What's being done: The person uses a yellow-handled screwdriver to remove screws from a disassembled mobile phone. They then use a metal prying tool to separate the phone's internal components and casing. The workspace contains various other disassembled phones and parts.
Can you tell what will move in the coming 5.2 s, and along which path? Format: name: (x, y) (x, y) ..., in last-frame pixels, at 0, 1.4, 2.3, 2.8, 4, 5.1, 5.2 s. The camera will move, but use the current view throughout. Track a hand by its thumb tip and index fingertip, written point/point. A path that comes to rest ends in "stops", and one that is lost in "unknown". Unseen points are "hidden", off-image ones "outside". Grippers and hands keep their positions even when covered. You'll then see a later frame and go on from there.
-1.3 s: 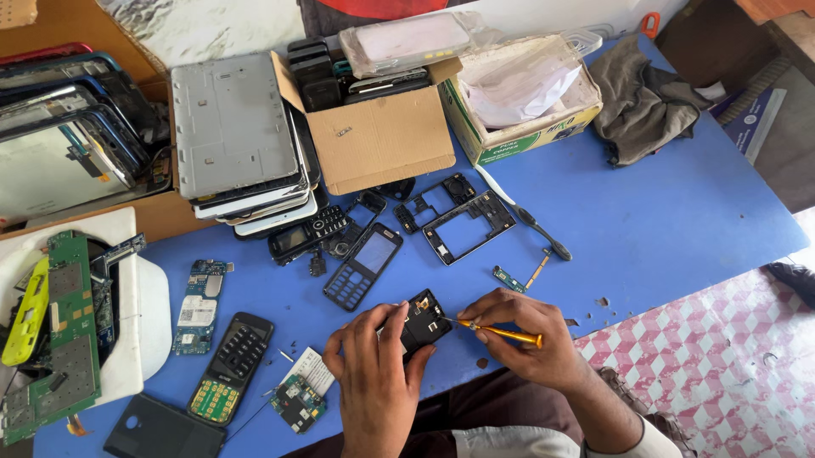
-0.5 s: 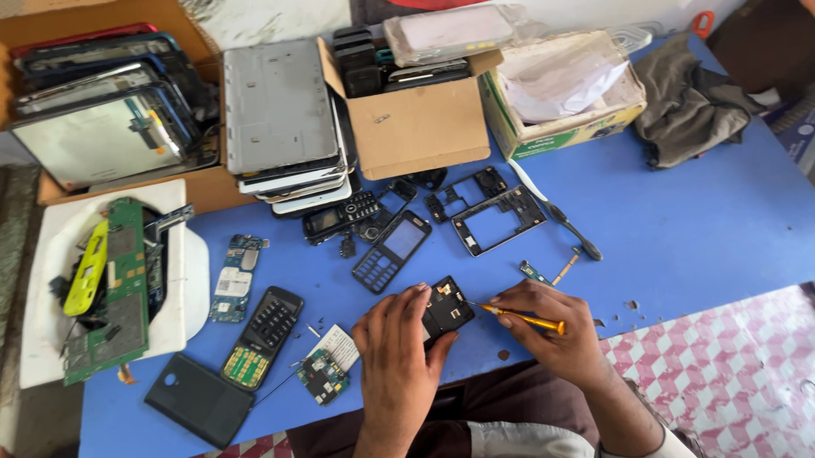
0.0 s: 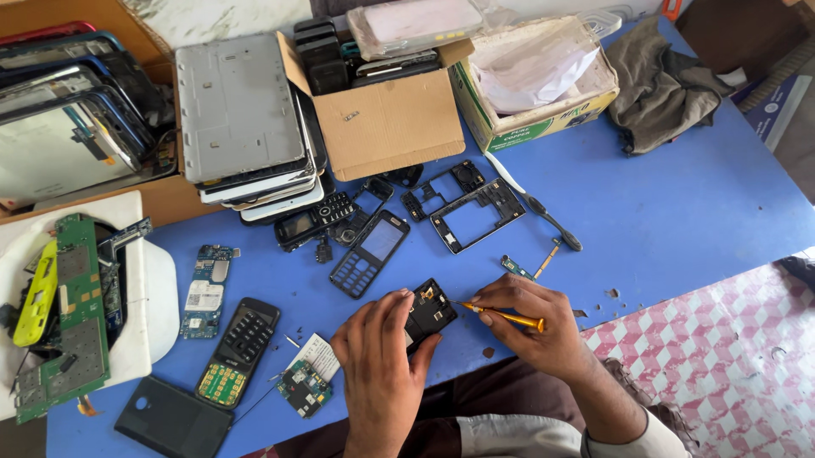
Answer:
yellow-handled screwdriver: (506, 317) (446, 274) (472, 281) (484, 276) (480, 293) (478, 299) (477, 299)
right hand: (486, 315)/(480, 301) (437, 294)/(436, 255) (459, 285)/(476, 251) (467, 277)/(493, 258) (458, 298)/(480, 270) (457, 298)/(476, 280) (455, 300)/(475, 281)

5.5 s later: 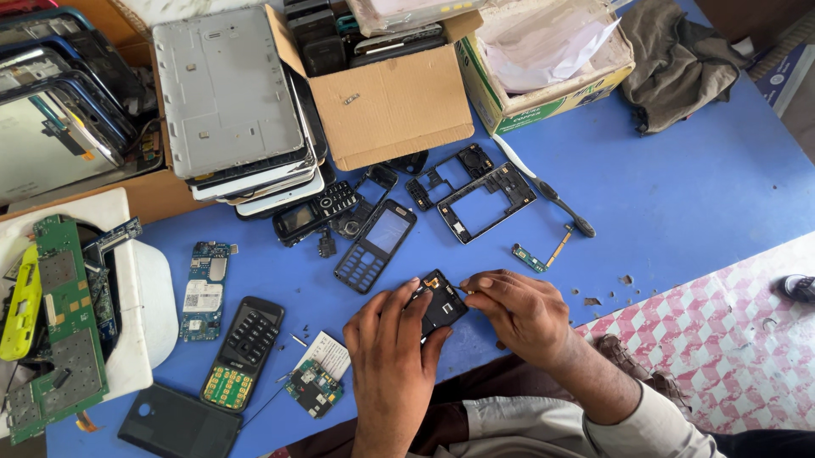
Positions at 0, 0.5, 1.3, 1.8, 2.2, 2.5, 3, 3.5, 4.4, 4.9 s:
yellow-handled screwdriver: (492, 296) (488, 299) (451, 289) (428, 284) (511, 312) (521, 321) (539, 309) (529, 310) (510, 318) (504, 345)
black opened phone body with white label: (428, 308) (428, 308) (428, 313) (431, 311) (442, 296) (451, 288) (445, 285) stops
left hand: (449, 332)/(423, 294) (449, 332)/(423, 294) (450, 333)/(422, 291) (447, 332)/(424, 292) (433, 335)/(439, 299) (457, 339)/(442, 294) (472, 337)/(434, 295) stops
right hand: (467, 296)/(489, 275) (465, 295)/(488, 282) (443, 303)/(412, 271) (449, 302)/(423, 265) (497, 320)/(508, 282) (511, 323)/(531, 291) (536, 312)/(564, 279) (514, 318)/(541, 277) (492, 329)/(509, 286) (500, 347)/(501, 340)

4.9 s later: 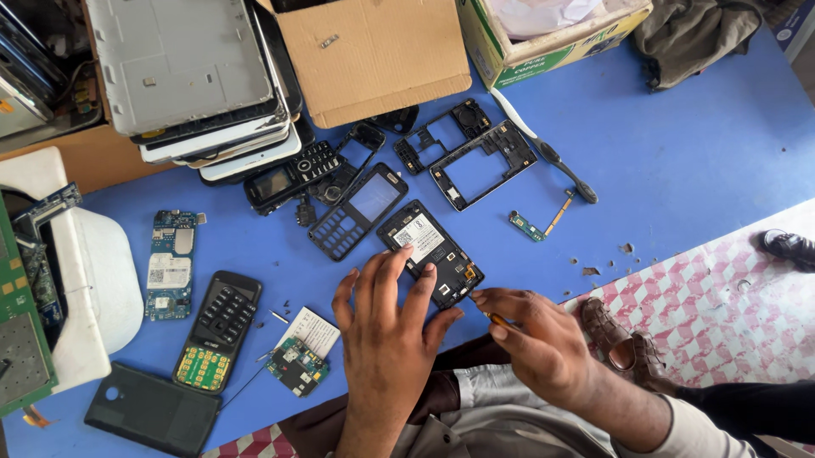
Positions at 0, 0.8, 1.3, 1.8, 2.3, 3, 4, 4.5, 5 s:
yellow-handled screwdriver: (500, 322) (495, 313) (491, 316) (512, 343) (493, 312) (514, 346) (510, 338) (509, 334) (514, 302)
right hand: (494, 322)/(499, 319) (493, 301)/(489, 278) (493, 301)/(488, 286) (497, 330)/(514, 344) (494, 312)/(486, 284) (494, 329)/(520, 348) (491, 298)/(472, 280) (503, 324)/(521, 336) (509, 302)/(504, 291)

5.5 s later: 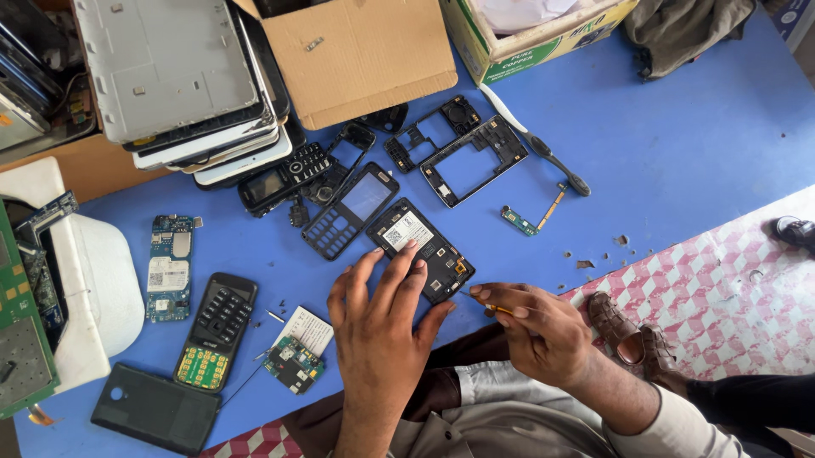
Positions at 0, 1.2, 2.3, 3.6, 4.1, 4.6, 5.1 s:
yellow-handled screwdriver: (502, 309) (477, 302) (474, 296) (489, 308) (475, 288) (464, 291) (475, 305)
right hand: (504, 302)/(513, 292) (484, 294)/(491, 294) (474, 303)/(485, 282) (496, 332)/(499, 317) (494, 308)/(488, 292) (499, 324)/(484, 294) (486, 328)/(477, 291)

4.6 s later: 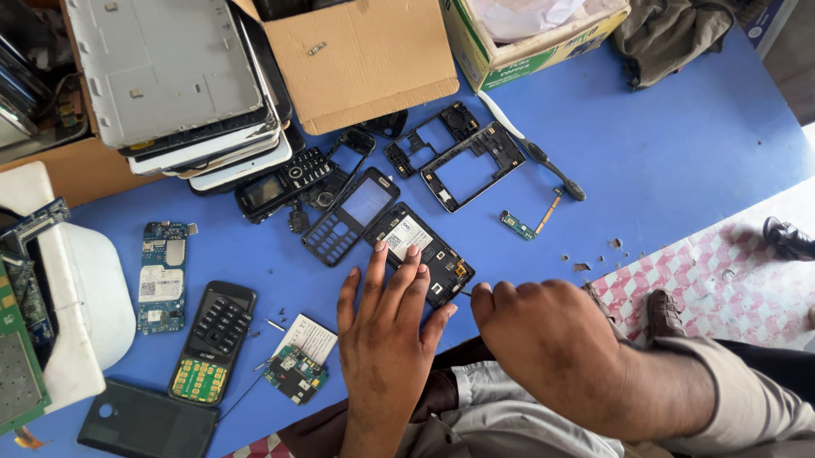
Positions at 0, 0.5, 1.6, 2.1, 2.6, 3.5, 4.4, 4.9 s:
yellow-handled screwdriver: (471, 295) (481, 309) (543, 263) (528, 277) (521, 262) (527, 264) (525, 281) (526, 272)
right hand: (507, 328)/(490, 298) (492, 331)/(484, 295) (556, 251)/(513, 269) (493, 286)/(491, 282) (490, 270)/(485, 274) (491, 272)/(491, 274) (490, 284)/(493, 282) (490, 279)/(491, 277)

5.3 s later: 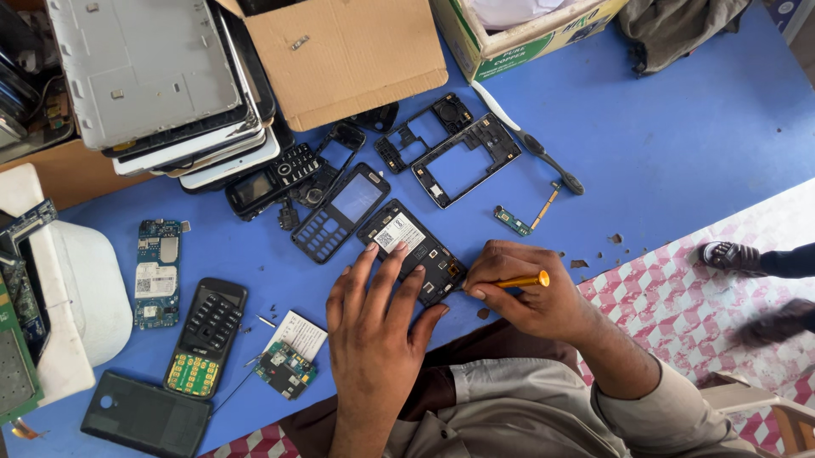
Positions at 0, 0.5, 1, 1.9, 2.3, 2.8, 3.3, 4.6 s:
yellow-handled screwdriver: (509, 282) (505, 294) (498, 328) (497, 330) (496, 334) (500, 329) (501, 327) (459, 241)
right hand: (473, 288)/(476, 289) (463, 295)/(474, 292) (459, 317)/(463, 298) (469, 316)/(480, 311) (466, 319)/(477, 310) (469, 313)/(473, 306) (468, 315)/(474, 305) (435, 267)/(457, 274)

